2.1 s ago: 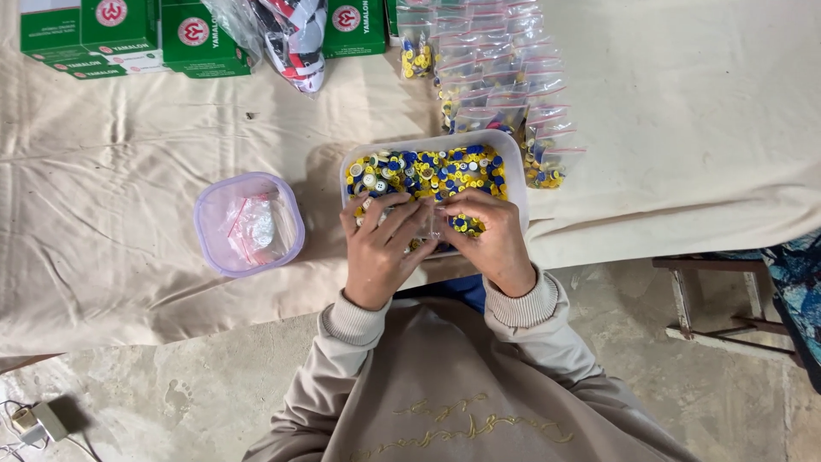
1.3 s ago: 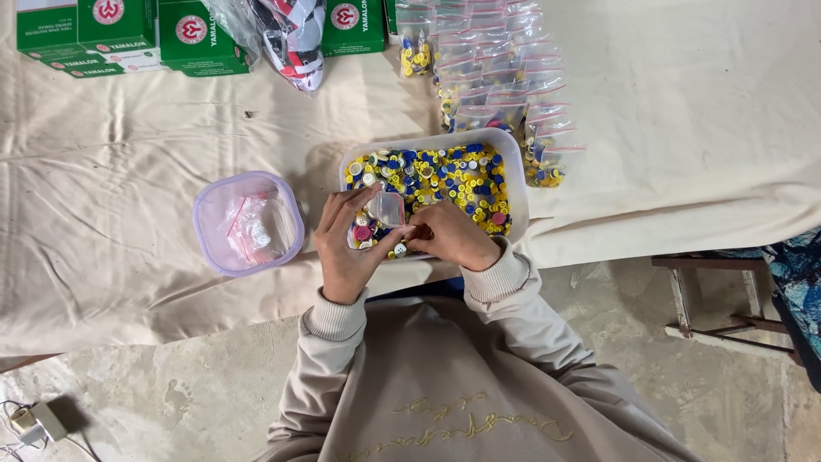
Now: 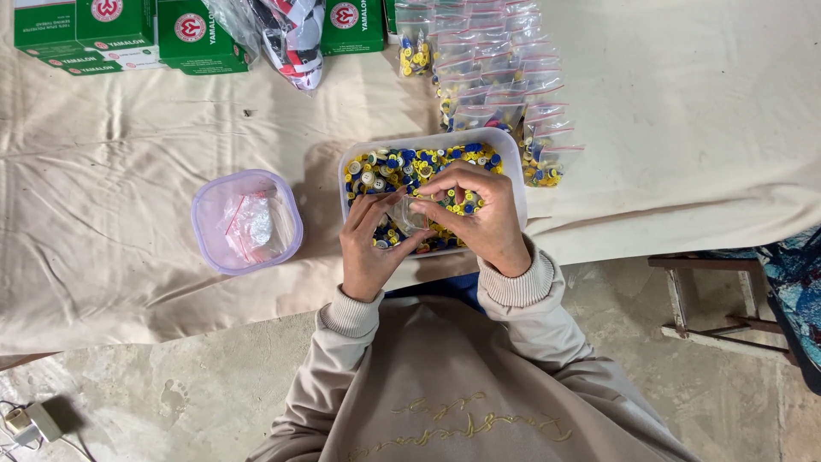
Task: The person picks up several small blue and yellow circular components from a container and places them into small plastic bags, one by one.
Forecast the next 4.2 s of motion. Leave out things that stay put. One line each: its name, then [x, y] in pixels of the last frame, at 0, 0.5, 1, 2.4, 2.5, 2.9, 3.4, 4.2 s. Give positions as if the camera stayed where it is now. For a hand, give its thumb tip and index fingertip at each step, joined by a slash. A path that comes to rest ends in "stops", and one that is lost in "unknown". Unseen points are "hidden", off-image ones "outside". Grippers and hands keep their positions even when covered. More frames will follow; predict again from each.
small clear zip bag with red seal: [407, 216] [362, 204] [363, 206] [396, 212] [397, 212] [394, 211] [347, 200] [358, 206]
small white button: hidden hidden [394, 237] [405, 211] [405, 211] hidden hidden hidden
left hand: [428, 227]/[404, 194] [386, 212]/[347, 184] [389, 215]/[352, 185] [412, 225]/[388, 189] [411, 225]/[387, 189] [410, 222]/[387, 191] [373, 213]/[333, 184] [382, 217]/[344, 188]
right hand: [414, 202]/[418, 190] [405, 244]/[403, 232] [398, 237]/[398, 237] [414, 213]/[409, 201] [413, 214]/[408, 202] [401, 208]/[402, 191] [373, 240]/[376, 230] [390, 220]/[392, 212]

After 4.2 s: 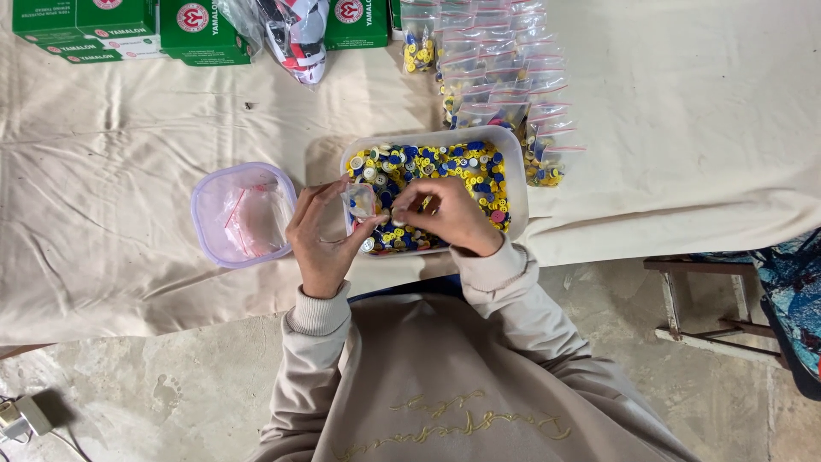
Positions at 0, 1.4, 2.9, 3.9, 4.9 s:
small clear zip bag with red seal: [361, 201] [395, 204] [356, 194] [388, 205] [358, 200]
small white button: [398, 221] [403, 195] hidden hidden hidden
pink button: hidden hidden [388, 223] [382, 204] [355, 201]
left hand: [385, 213]/[347, 183] [412, 216]/[388, 185] [379, 204]/[345, 179] [407, 214]/[381, 180] [379, 210]/[345, 180]
right hand: [392, 216]/[394, 208] [411, 193]/[401, 184] [385, 220]/[386, 219] [404, 197]/[400, 167] [389, 199]/[387, 184]

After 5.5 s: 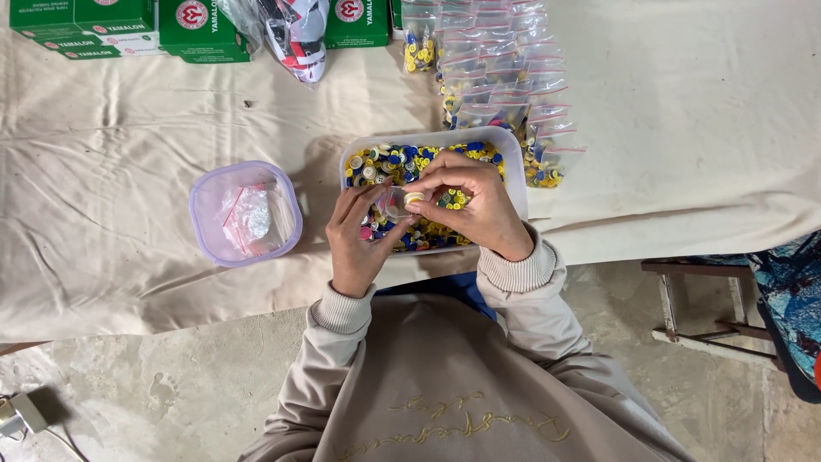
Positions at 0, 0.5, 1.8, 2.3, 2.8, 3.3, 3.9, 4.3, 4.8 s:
small clear zip bag with red seal: [394, 204] [393, 204] [334, 194] [351, 199] [376, 204] [391, 205] [390, 203] [382, 201] [343, 195]
pink button: [391, 209] [389, 210] [333, 194] [349, 197] hidden hidden hidden hidden hidden
cream buttons: [413, 199] [402, 201] [337, 200] [353, 204] hidden hidden hidden hidden hidden
cream buttons: hidden hidden hidden hidden [411, 171] [413, 184] [401, 189] [390, 193] [343, 199]
left hand: [413, 214]/[391, 185] [409, 214]/[387, 182] [359, 205]/[320, 179] [374, 211]/[340, 185] [394, 216]/[366, 187] [410, 214]/[385, 186] [407, 213]/[382, 182] [403, 210]/[377, 184] [368, 206]/[331, 182]
right hand: [411, 204]/[408, 186] [410, 200]/[404, 188] [385, 171]/[362, 171] [380, 184]/[385, 181] [408, 182]/[410, 167] [404, 191]/[407, 176] [396, 195]/[393, 184] [397, 202]/[389, 194] [410, 195]/[393, 167]

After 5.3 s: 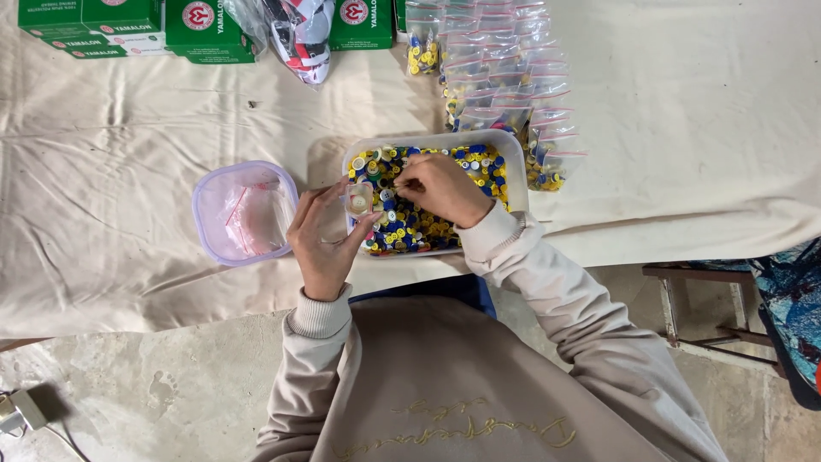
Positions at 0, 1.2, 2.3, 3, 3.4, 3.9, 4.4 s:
small clear zip bag with red seal: [359, 199] [394, 205] [358, 199] [368, 201] [382, 199] [366, 199] [363, 198]
cream button: hidden [403, 195] [359, 201] hidden hidden hidden hidden
cream button: hidden hidden hidden hidden [415, 169] [366, 200] [364, 200]
left hand: [381, 210]/[348, 185] [411, 215]/[384, 187] [381, 211]/[349, 184] [388, 213]/[358, 186] [401, 212]/[374, 181] [385, 211]/[353, 185] [384, 212]/[353, 187]
right hand: [399, 189]/[402, 191] [402, 197]/[389, 184] [389, 155]/[386, 155] [404, 164]/[405, 168] [415, 172]/[413, 160] [388, 158]/[382, 155] [374, 179]/[374, 170]

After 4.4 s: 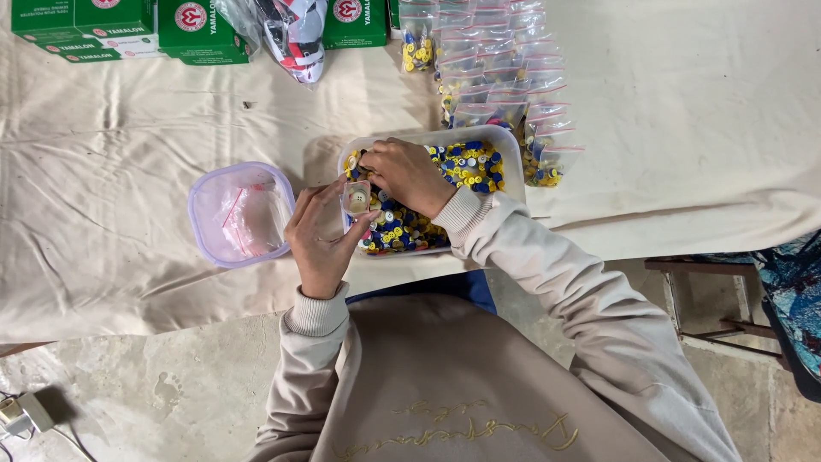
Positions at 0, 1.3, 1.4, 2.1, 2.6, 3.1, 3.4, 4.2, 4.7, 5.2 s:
small clear zip bag with red seal: [357, 196] [371, 204] [368, 199] [345, 208] [353, 208] [383, 198] [379, 189] [411, 167] [404, 154] [417, 175]
small yellow button: hidden [369, 190] [365, 192] [345, 206] [352, 207] hidden hidden hidden hidden hidden
left hand: [378, 210]/[346, 185] [394, 214]/[362, 186] [388, 214]/[357, 185] [367, 222]/[332, 195] [375, 222]/[340, 194] [406, 203]/[372, 176] [400, 189]/[373, 165] [419, 170]/[421, 136] [421, 162]/[412, 116] [414, 155]/[389, 94]
right hand: [369, 177]/[370, 168] [370, 195]/[367, 191] [369, 189]/[361, 174] [374, 165]/[381, 170] [377, 175]/[377, 175] [383, 188]/[384, 181] [381, 203]/[395, 188] [417, 161]/[420, 138] [417, 154]/[423, 147] [411, 143]/[426, 140]

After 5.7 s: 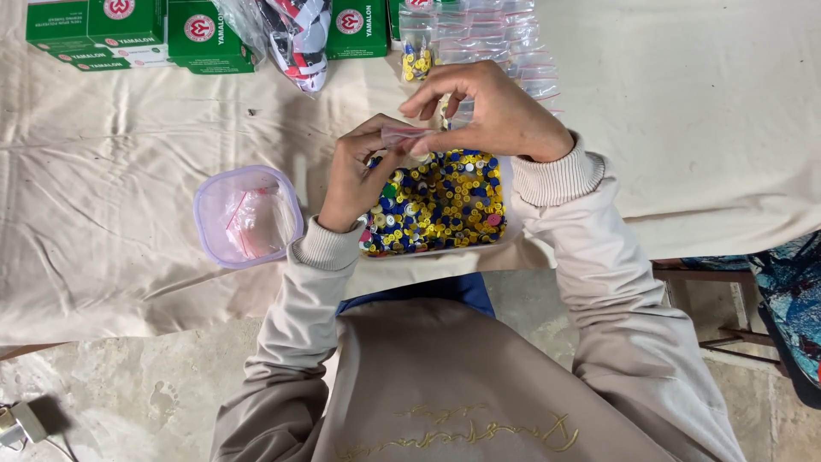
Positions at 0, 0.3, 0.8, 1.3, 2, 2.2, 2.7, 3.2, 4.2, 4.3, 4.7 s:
small clear zip bag with red seal: [409, 141] [421, 105] [416, 61] stops
small clear zip bag with red seal: hidden hidden hidden hidden [236, 221] [252, 222] [377, 229] [381, 200] [394, 226] stops
left hand: [410, 143]/[425, 136] [392, 113]/[404, 98] [285, 133]/[283, 107] [235, 195]/[226, 180] [199, 203]/[198, 208] [277, 215]/[270, 212] [401, 247]/[397, 247] [398, 228]/[398, 229] [360, 233]/[351, 218] [353, 226]/[345, 214] [396, 224]/[390, 205]
right hand: [414, 154]/[402, 115] [405, 82]/[411, 78] [412, 49]/[418, 44] [420, 41]/[425, 40] [487, 127]/[492, 109] [456, 215]/[449, 206] [401, 244]/[393, 235] [410, 214]/[400, 212] [418, 233]/[422, 221] [417, 234]/[421, 220] [393, 227]/[402, 218]

